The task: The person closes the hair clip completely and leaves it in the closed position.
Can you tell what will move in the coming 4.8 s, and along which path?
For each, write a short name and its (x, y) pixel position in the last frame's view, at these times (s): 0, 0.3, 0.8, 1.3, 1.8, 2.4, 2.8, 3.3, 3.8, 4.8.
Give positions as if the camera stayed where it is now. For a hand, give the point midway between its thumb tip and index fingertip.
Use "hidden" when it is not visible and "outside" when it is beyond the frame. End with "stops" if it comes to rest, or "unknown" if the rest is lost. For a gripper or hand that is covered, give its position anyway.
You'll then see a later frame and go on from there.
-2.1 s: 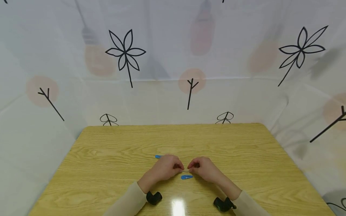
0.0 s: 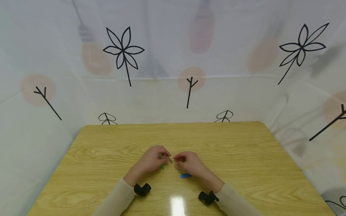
purple snap hair clip: (169, 159) (169, 159) (170, 160) (171, 160) (171, 160) (172, 160) (172, 159) (172, 158) (174, 159) (177, 159)

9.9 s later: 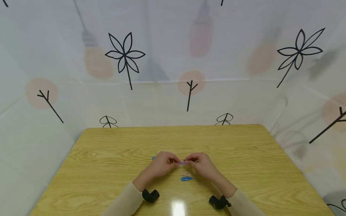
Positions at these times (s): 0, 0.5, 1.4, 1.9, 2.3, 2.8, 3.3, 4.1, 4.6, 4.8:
purple snap hair clip: (182, 163) (184, 167) (186, 170) (186, 170) (186, 170) (186, 170) (186, 170) (186, 170) hidden hidden
left hand: (185, 165) (187, 169) (188, 172) (188, 171) (187, 170) (187, 168) (182, 163) (168, 160) (166, 166) (167, 169)
right hand: (189, 163) (192, 166) (194, 171) (193, 170) (193, 169) (193, 167) (192, 162) (182, 161) (173, 167) (170, 169)

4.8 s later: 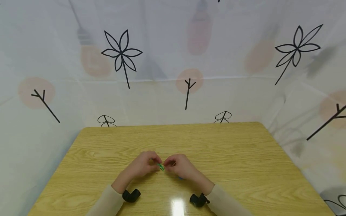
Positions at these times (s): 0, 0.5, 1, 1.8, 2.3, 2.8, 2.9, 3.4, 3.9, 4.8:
green snap hair clip: (161, 167) (162, 168) (163, 167) (165, 161) (166, 161) (166, 161) (167, 160) stops
left hand: (165, 167) (166, 168) (166, 168) (167, 165) (169, 164) (170, 163) stops
right hand: (169, 168) (167, 170) (169, 166) (173, 159) (174, 160) stops

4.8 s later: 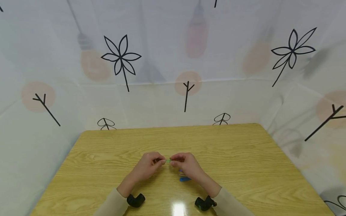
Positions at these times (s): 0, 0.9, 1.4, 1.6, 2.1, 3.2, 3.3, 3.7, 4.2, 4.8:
green snap hair clip: (168, 161) (169, 163) (169, 164) (170, 164) (171, 164) (179, 165) (180, 165) (183, 166) stops
left hand: (171, 163) (172, 165) (172, 166) (172, 166) (174, 166) (183, 166) (184, 167) stops
right hand: (175, 162) (177, 164) (177, 165) (177, 165) (179, 165) (187, 165) (188, 165) (191, 165) stops

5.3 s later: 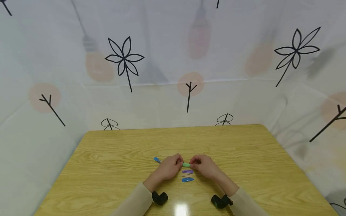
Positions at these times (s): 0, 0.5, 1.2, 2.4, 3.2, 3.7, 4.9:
left hand: (188, 164) (188, 165) (189, 165) (187, 163) (185, 163) (178, 160) (157, 170)
right hand: (195, 166) (195, 166) (196, 165) (196, 162) (192, 161) (186, 162) (168, 169)

